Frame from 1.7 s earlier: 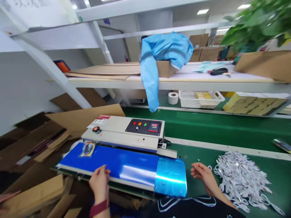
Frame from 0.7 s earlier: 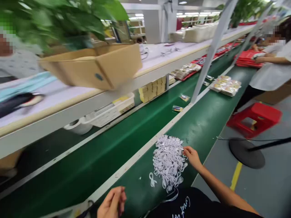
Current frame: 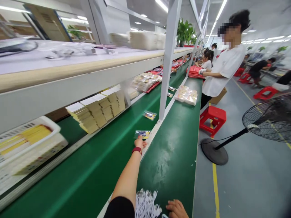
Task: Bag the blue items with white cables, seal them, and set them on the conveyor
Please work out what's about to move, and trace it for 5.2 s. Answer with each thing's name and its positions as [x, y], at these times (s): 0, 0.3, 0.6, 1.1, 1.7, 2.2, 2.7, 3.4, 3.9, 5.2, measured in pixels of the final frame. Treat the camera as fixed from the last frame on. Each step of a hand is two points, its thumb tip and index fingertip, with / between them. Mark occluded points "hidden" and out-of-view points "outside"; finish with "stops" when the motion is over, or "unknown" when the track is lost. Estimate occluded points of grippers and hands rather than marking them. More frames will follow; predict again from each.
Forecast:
clear bag with blue item and yellow card: [142, 134] [137, 140] [124, 184] outside hidden hidden hidden hidden hidden hidden
coiled white cable: [165, 216] [166, 212] [170, 188] outside hidden hidden hidden hidden hidden hidden
left hand: [143, 134]/[144, 139] [136, 143]/[137, 143] [112, 191]/[118, 188] unknown
right hand: [169, 216]/outside [171, 216]/[167, 213] [175, 192]/[170, 189] unknown

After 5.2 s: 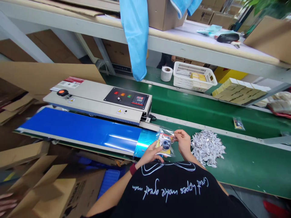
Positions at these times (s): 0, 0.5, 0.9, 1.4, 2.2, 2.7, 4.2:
clear bag with blue item and yellow card: [165, 143] [149, 138] [147, 142] [153, 144] [164, 136] [155, 144] [143, 138]
coiled white cable: [161, 140] [146, 136] hidden hidden hidden hidden hidden
left hand: [163, 148]/[163, 142] [147, 143]/[148, 141] [145, 147]/[146, 139] [152, 141]/[155, 138] [149, 133]/[151, 130] [148, 133]/[147, 141] [140, 137]/[139, 137]
right hand: [175, 133]/[175, 132] [170, 136]/[170, 133] [163, 141]/[162, 137] [161, 141]/[161, 142] [173, 131]/[173, 137] [164, 138]/[167, 144] [166, 136]/[166, 134]

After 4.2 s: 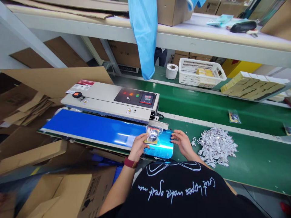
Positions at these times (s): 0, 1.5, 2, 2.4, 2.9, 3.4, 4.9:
clear bag with blue item and yellow card: [235, 117] [235, 117] [229, 111] [230, 114] [232, 122] [224, 131] [205, 138]
coiled white cable: [194, 142] [200, 126] [210, 123] [220, 120] [237, 116] [217, 128] [197, 140]
left hand: [150, 135]/[149, 135] [205, 120]/[204, 122] [227, 108]/[225, 109] unknown

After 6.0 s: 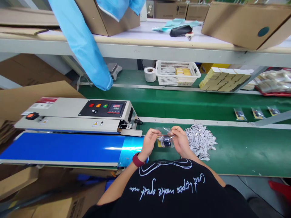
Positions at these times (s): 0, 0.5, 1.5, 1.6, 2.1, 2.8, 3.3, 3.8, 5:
clear bag with blue item and yellow card: [165, 140] [155, 139] [120, 147] [117, 146] [90, 144] hidden hidden hidden hidden
clear bag with blue item and yellow card: [240, 114] [240, 114] [240, 114] [240, 114] [240, 114] [240, 114] [240, 114] [212, 116] [179, 129]
coiled white cable: [162, 140] [152, 141] hidden hidden hidden hidden hidden hidden hidden
coiled white cable: [175, 130] [175, 130] [175, 130] [175, 130] [175, 130] [205, 134] [229, 138] [226, 144] [192, 116]
left hand: [157, 134]/[159, 133] [149, 147]/[149, 142] [117, 148]/[118, 146] [113, 147]/[115, 145] [84, 161]/[79, 162] [164, 130]/[161, 130] [198, 113]/[196, 115] [221, 108]/[221, 110] [189, 115]/[185, 119]
right hand: [172, 131]/[173, 130] [165, 132]/[165, 130] [154, 137]/[154, 137] [156, 137]/[155, 137] [164, 136]/[163, 136] [174, 129]/[173, 128] [227, 140]/[227, 138] [228, 147]/[227, 144] [198, 114]/[196, 115]

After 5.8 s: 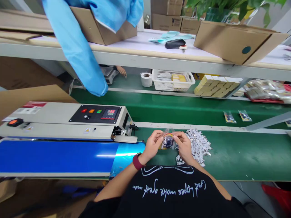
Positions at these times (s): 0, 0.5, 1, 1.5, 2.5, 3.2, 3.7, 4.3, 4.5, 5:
clear bag with blue item and yellow card: [168, 140] [157, 151] [154, 146] [153, 144] [150, 152] [138, 154] [119, 158] [101, 153] [92, 153] [58, 151]
coiled white cable: [165, 140] [153, 152] hidden hidden hidden hidden hidden hidden hidden hidden
left hand: [164, 137]/[164, 135] [150, 141]/[152, 146] [145, 137]/[148, 142] [145, 137]/[149, 141] [145, 141]/[145, 144] [137, 160]/[138, 154] [116, 160]/[117, 159] [95, 155]/[96, 155] [83, 156]/[83, 156] [60, 164]/[63, 164]
right hand: [174, 137]/[175, 137] [165, 139]/[169, 142] [164, 138]/[166, 132] [163, 139]/[161, 140] [160, 139]/[161, 145] [148, 138]/[148, 141] [147, 144]/[146, 145] [153, 145]/[153, 147] [154, 145]/[154, 147] [164, 142]/[164, 144]

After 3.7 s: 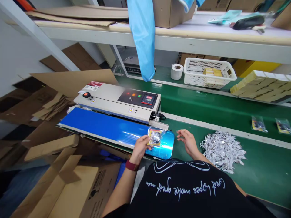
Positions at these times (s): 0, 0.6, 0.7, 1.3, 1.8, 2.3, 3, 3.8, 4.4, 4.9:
clear bag with blue item and yellow card: [155, 137] [139, 130] [131, 128] [114, 120] hidden hidden hidden hidden hidden hidden
clear bag with blue item and yellow card: [259, 124] [259, 124] [259, 124] [259, 124] [259, 124] [255, 115] [285, 126] [257, 131] [236, 127] [212, 127]
coiled white cable: hidden hidden hidden hidden hidden hidden [287, 129] [245, 127] [219, 131] [199, 131]
left hand: [152, 138]/[152, 138] [134, 130]/[134, 130] [126, 129]/[125, 129] [115, 130]/[116, 130] [214, 126]/[211, 128] [244, 115]/[240, 115] [259, 124]/[254, 125] [239, 128]/[235, 129] [219, 123]/[218, 123] [194, 122]/[196, 128]
right hand: [181, 131]/[179, 132] [186, 134]/[184, 136] [187, 134]/[185, 136] [197, 134]/[196, 136] [258, 159]/[255, 157] [241, 155]/[239, 151] outside/[290, 134] [243, 129]/[245, 134] [235, 129]/[232, 124] [215, 127]/[216, 132]

